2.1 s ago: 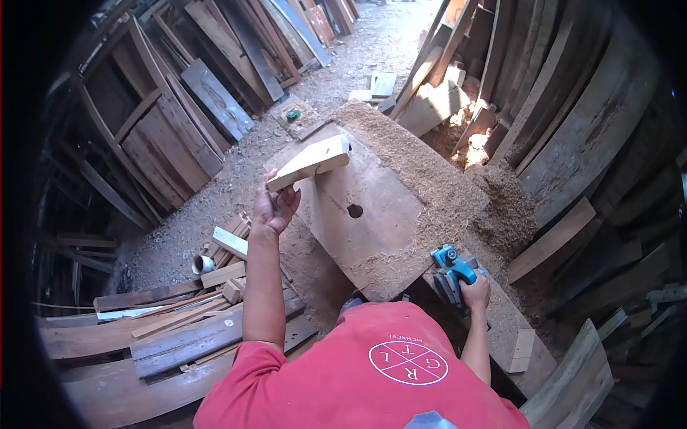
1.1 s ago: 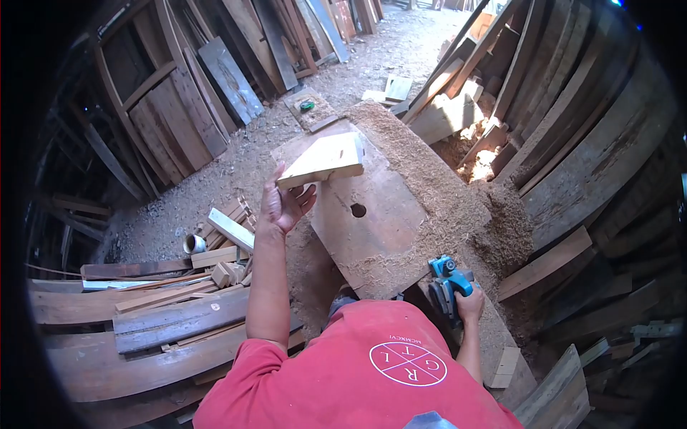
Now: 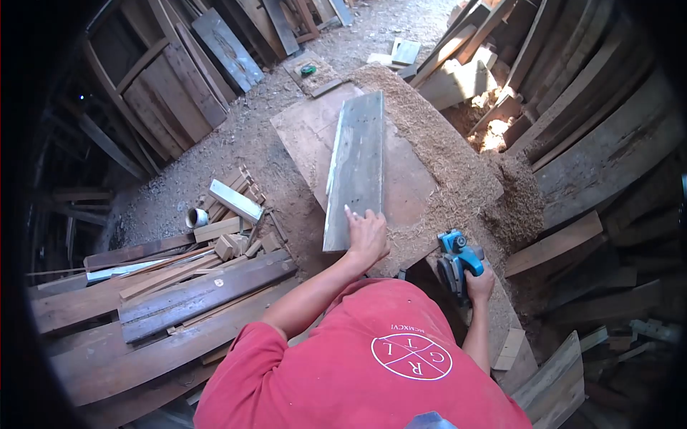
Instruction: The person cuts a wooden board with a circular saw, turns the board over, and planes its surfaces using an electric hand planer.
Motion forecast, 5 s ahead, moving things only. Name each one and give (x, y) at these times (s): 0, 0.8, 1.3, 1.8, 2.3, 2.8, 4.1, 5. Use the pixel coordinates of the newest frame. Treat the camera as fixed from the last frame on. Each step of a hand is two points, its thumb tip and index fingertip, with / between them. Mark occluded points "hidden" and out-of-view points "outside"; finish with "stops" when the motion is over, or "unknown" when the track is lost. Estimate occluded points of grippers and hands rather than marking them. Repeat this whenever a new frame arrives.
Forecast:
weathered grey wooden board: (357, 166) (372, 163) (374, 156) (373, 140) (364, 156) (352, 185) (366, 185) (351, 159)
left hand: (382, 237)/(374, 222) (360, 208)/(354, 208) (354, 183)/(363, 187) (329, 140)/(349, 141) (322, 156)/(340, 153) (318, 194)/(329, 196) (335, 184)/(336, 191) (363, 186)/(358, 178)
right hand: (466, 269)/(475, 266) (435, 251)/(445, 235) (417, 223)/(419, 209) (427, 168)/(433, 147) (427, 185)/(423, 170) (388, 244)/(392, 230) (412, 162)/(413, 156) (391, 212)/(411, 193)

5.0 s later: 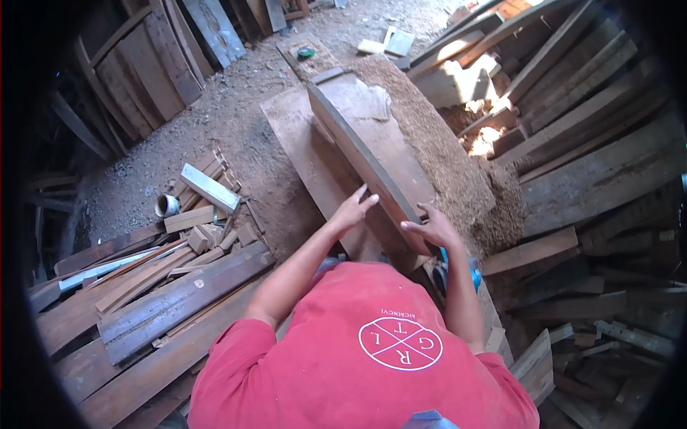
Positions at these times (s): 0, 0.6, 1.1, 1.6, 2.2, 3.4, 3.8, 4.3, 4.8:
weathered grey wooden board: (363, 166) (370, 198) (387, 176) (386, 168) (388, 148) (392, 147) (390, 146) (389, 142) (380, 129)
blue electric hand planer: (459, 273) (459, 273) (456, 270) (436, 285) (384, 275) (423, 204) (383, 234) (423, 178) (413, 176)
left hand: (377, 197)/(365, 185) (379, 209)/(365, 199) (375, 186)/(361, 175) (391, 189)/(402, 169) (391, 168)/(404, 144) (399, 157)/(402, 130) (399, 152)/(401, 129) (393, 144)/(395, 126) (387, 141)/(391, 126)
right hand: (404, 227)/(420, 206) (400, 276)/(407, 250) (451, 271)/(475, 261) (436, 288)/(447, 289) (385, 272)/(386, 281) (423, 194)/(437, 196) (381, 231)/(399, 227) (424, 173)/(432, 173) (412, 167)/(422, 168)

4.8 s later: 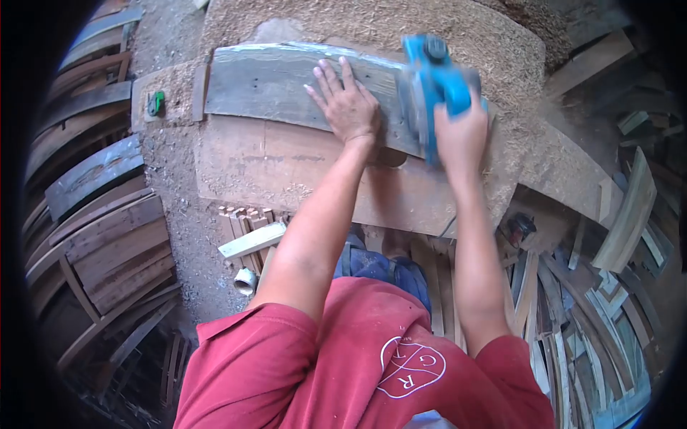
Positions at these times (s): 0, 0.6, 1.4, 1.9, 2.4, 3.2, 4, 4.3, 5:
weathered grey wooden board: (341, 94) (330, 93) (320, 90) (329, 90) (312, 91) (289, 81) (289, 81) (289, 81) (351, 101)
blue electric hand planer: (438, 94) (414, 137) (346, 63) (357, 155) (292, 62) (248, 97) (216, 116) (192, 75) (373, 220)
left hand: (359, 79)/(342, 55) (263, 61)/(242, 50) (261, 63)/(241, 57) (259, 64)/(242, 56) (245, 72)/(240, 61) (212, 90)/(207, 92) (171, 119)/(174, 120) (153, 98)/(158, 99) (298, 78)/(305, 47)
right hand: (443, 108)/(454, 92) (419, 166)/(434, 137) (348, 76)/(363, 53) (357, 188)/(371, 148) (292, 82)/(308, 51) (252, 124)/(261, 90) (218, 141)/(222, 105) (175, 93)/(195, 73) (372, 245)/(386, 235)

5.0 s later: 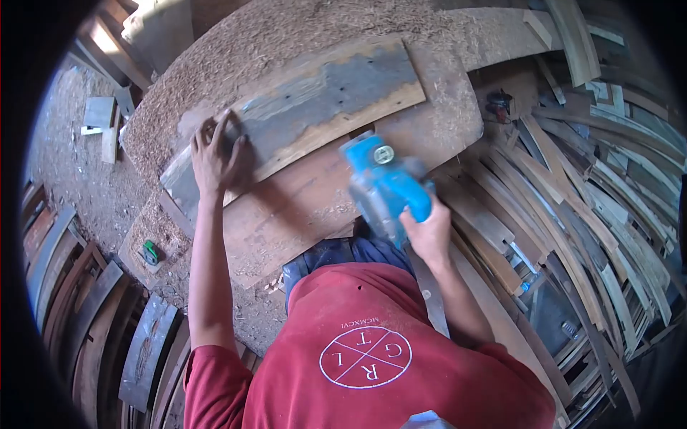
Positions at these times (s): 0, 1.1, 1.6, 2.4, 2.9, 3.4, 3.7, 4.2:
weathered grey wooden board: (295, 120) (300, 108) (293, 114) (291, 116) (290, 122) (286, 122) (281, 132) (270, 132)
blue electric hand planer: (389, 188) (419, 119) (394, 79) (372, 133) (341, 45) (343, 113) (327, 66) (307, 108)
left hand: (242, 139)/(226, 113) (281, 103)/(245, 89) (278, 103)/(246, 91) (276, 102)/(247, 91) (272, 102)/(246, 90) (265, 104)/(247, 91) (260, 107)/(244, 91) (199, 172)/(172, 168)
right hand: (404, 207)/(407, 190) (429, 137)/(435, 119) (405, 96)/(409, 79) (380, 153)/(389, 132) (349, 39)/(354, 29) (349, 133)/(359, 111) (333, 61)/(338, 52) (314, 115)/(324, 95)

